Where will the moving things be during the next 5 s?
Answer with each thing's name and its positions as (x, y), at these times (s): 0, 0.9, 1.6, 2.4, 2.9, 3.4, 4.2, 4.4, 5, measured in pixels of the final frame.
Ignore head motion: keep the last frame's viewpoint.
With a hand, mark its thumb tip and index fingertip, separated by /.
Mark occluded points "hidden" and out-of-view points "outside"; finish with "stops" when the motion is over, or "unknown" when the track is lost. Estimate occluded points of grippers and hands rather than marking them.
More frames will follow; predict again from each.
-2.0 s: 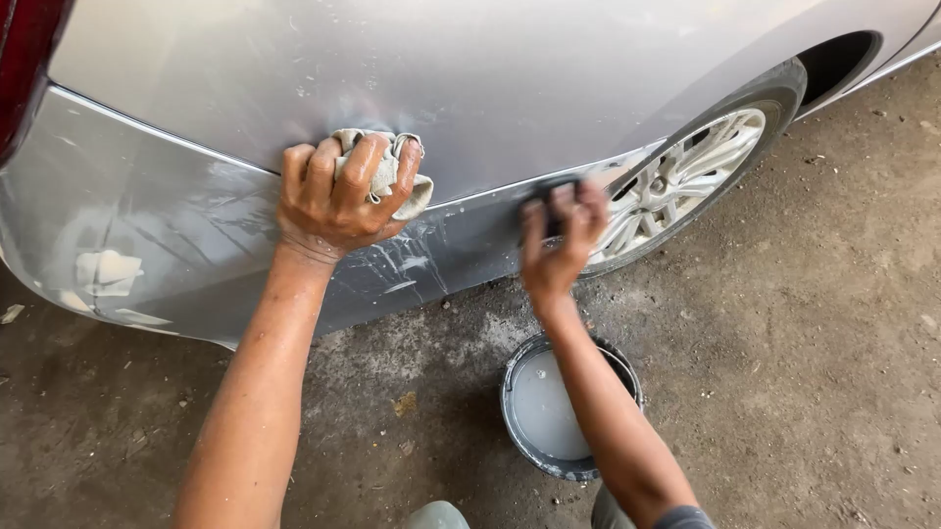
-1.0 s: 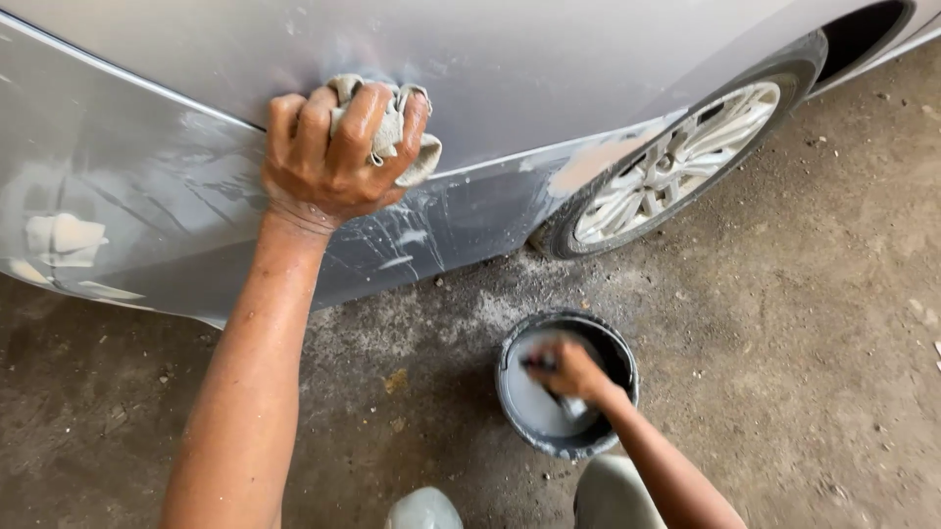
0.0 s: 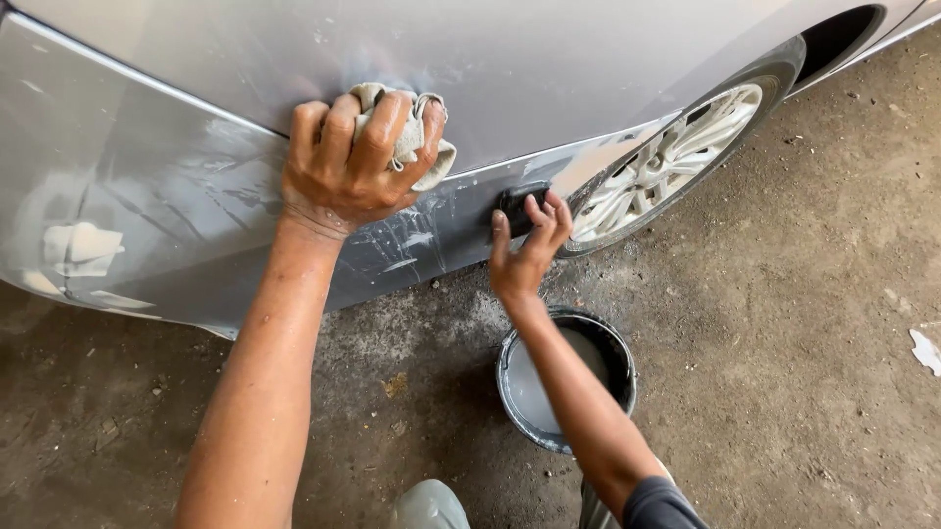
off-white cloth rag: (401, 132) (409, 135) (417, 145) (535, 380) (572, 404) stops
black sanding block with sandpaper: (525, 207) (545, 200) (599, 179) (584, 312) (598, 330) (527, 254) (591, 196) (586, 189) (549, 203)
left hand: (424, 140)/(427, 107) (426, 137)/(431, 108) (437, 142)/(436, 116) (549, 373)/(529, 371) (593, 318)/(570, 321) (540, 233)/(524, 250) (606, 173)/(579, 187) (597, 173)/(566, 194) (561, 192)/(533, 206)
right hand: (530, 201)/(560, 186) (552, 196)/(577, 185) (589, 159)/(617, 157) (589, 288)/(578, 280) (598, 301)/(582, 306) (625, 182)/(610, 170) outside (655, 59)/(630, 30) (593, 137)/(568, 155)

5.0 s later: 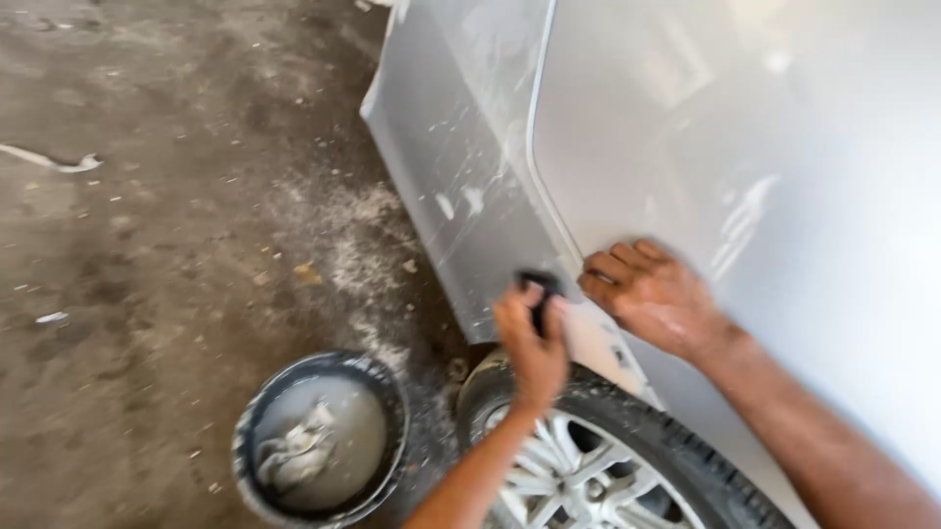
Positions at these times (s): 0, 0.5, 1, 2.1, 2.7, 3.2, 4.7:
black sanding block with sandpaper: (540, 298) (568, 314) (568, 321) (568, 314) (578, 333) (537, 303) (471, 336)
left hand: (554, 302)/(532, 288) (589, 321)/(567, 305) (587, 332)/(564, 305) (588, 327)/(567, 303) (587, 339)/(550, 307) (567, 323)/(542, 283) (494, 334)/(458, 322)
right hand: (618, 293)/(594, 277) (624, 246)/(616, 243) (633, 223)/(644, 232) (631, 393)/(614, 315) (644, 367)/(631, 301) (647, 371)/(635, 316) (638, 371)/(628, 314)

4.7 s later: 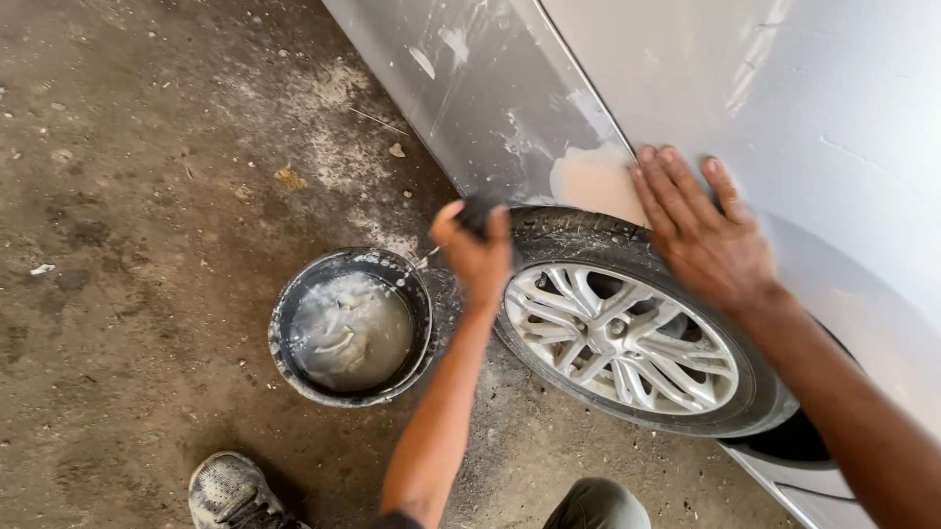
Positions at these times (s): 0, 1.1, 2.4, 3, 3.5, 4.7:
black sanding block with sandpaper: (476, 217) (527, 146) (550, 191) (537, 194) (525, 196) (593, 198)
left hand: (501, 211)/(460, 205) (557, 163)/(526, 138) (581, 198)/(544, 181) (567, 202)/(539, 194) (544, 195)/(526, 188) (615, 196)/(580, 175)
right hand: (660, 222)/(648, 161) (692, 238)/(681, 177) (711, 212)/(685, 165) (698, 212)/(683, 167) (698, 216)/(685, 169) (703, 218)/(688, 170)

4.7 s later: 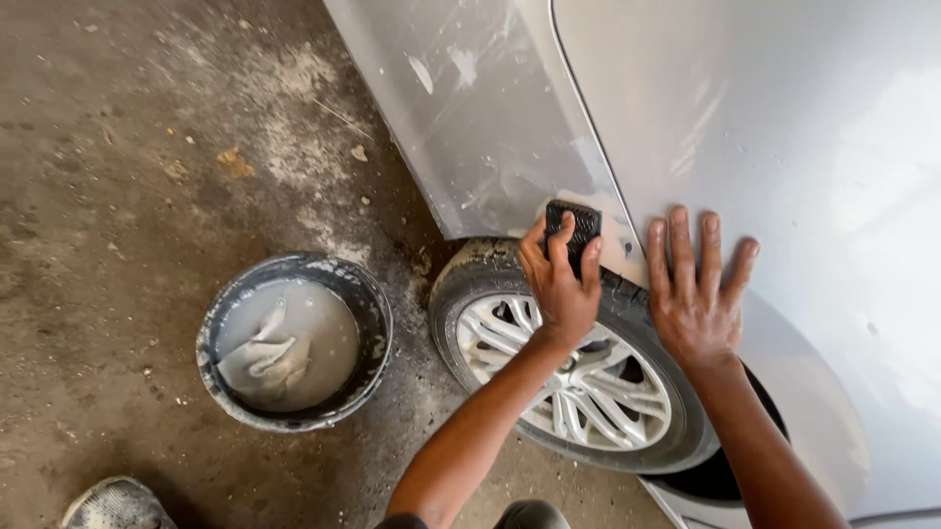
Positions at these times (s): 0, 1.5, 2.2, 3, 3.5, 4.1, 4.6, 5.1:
black sanding block with sandpaper: (573, 235) (567, 208) (559, 225) (516, 168) (580, 244) (576, 252) (493, 226) (558, 244)
left hand: (595, 236)/(565, 211) (576, 214)/(549, 193) (579, 234)/(554, 203) (537, 184)/(518, 153) (600, 253)/(571, 216) (578, 245)/(545, 208) (523, 234)/(489, 216) (585, 254)/(554, 224)

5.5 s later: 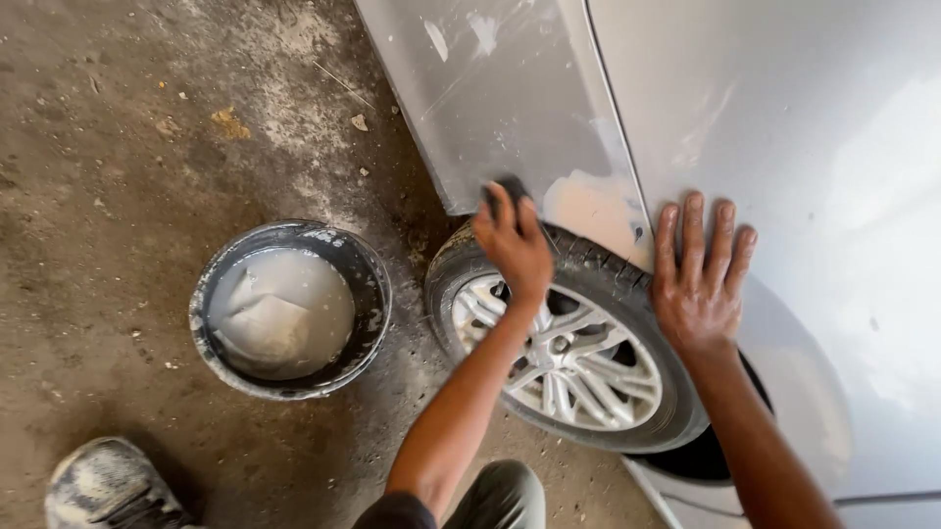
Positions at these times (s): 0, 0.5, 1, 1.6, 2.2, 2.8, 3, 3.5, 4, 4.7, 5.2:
black sanding block with sandpaper: (507, 201) (598, 242) (538, 132) (260, 328) (507, 162) (582, 184) (583, 195) (540, 195) (582, 233) (559, 213) (543, 203)
left hand: (554, 209)/(523, 177) (624, 262)/(601, 223) (565, 144)/(537, 106) (290, 325)/(257, 310) (534, 166)/(497, 144) (594, 201)/(580, 174) (600, 213)/(581, 184) (559, 210)/(542, 190) (583, 231)/(557, 213) (570, 219)/(550, 208) (564, 215)/(539, 202)
right hand: (677, 247)/(673, 202) (665, 240)/(667, 200) (670, 246)/(671, 206) (666, 253)/(664, 210) (656, 248)/(657, 206) (658, 244)/(660, 204) (660, 251)/(659, 209) (666, 249)/(665, 208) (670, 245)/(667, 203) (673, 255)/(666, 209) (654, 249)/(646, 203)

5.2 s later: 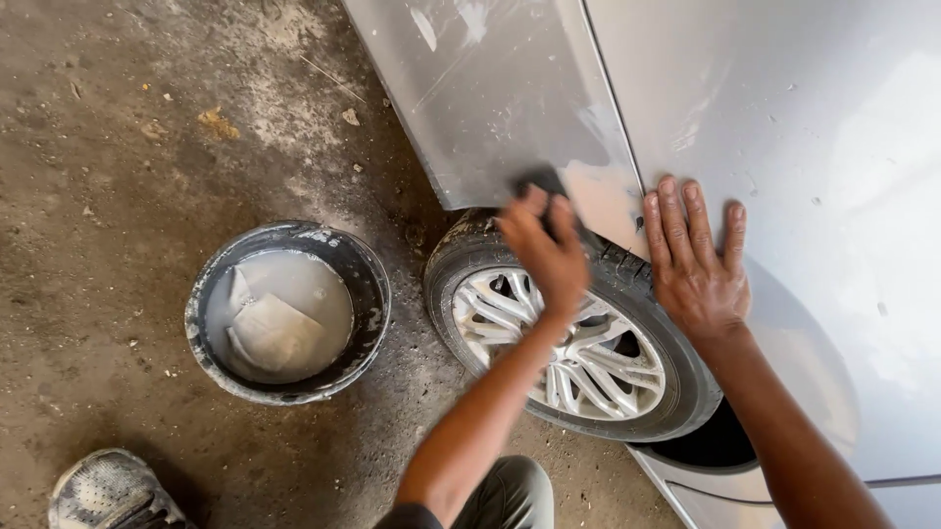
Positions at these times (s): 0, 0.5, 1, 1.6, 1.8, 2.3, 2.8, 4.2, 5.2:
black sanding block with sandpaper: (547, 198) (557, 209) (563, 219) (511, 214) (520, 219) (562, 235) (515, 223) (503, 226) (459, 238)
left hand: (569, 210)/(542, 197) (575, 206)/(552, 198) (580, 225)/(559, 213) (513, 204)/(495, 207) (512, 206)/(495, 208) (541, 223)/(523, 231) (488, 215)/(495, 226) (475, 208)/(484, 225) (442, 214)/(425, 220)
right hand: (663, 242)/(654, 194) (664, 244)/(650, 202) (664, 241)/(649, 198) (658, 244)/(641, 204) (658, 247)/(639, 203) (653, 245)/(633, 205) (647, 251)/(633, 209) (641, 252)/(624, 209) (638, 238)/(619, 200)

